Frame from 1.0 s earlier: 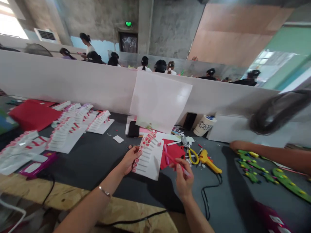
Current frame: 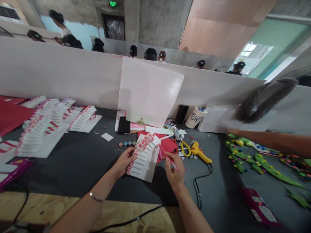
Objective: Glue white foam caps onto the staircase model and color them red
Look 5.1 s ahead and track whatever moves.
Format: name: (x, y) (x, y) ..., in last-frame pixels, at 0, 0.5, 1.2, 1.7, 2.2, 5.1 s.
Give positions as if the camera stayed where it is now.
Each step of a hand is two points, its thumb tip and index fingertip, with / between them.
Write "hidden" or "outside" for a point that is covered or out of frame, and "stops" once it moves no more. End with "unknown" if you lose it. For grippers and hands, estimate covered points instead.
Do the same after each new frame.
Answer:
red marker pen: (170, 160) (168, 161) (167, 161) (166, 159) (166, 159) (195, 131)
right hand: (167, 159)/(164, 156) (166, 161)/(164, 158) (166, 159)/(163, 157) (166, 159)/(162, 156) (165, 159)/(162, 157) (174, 127)/(167, 127)

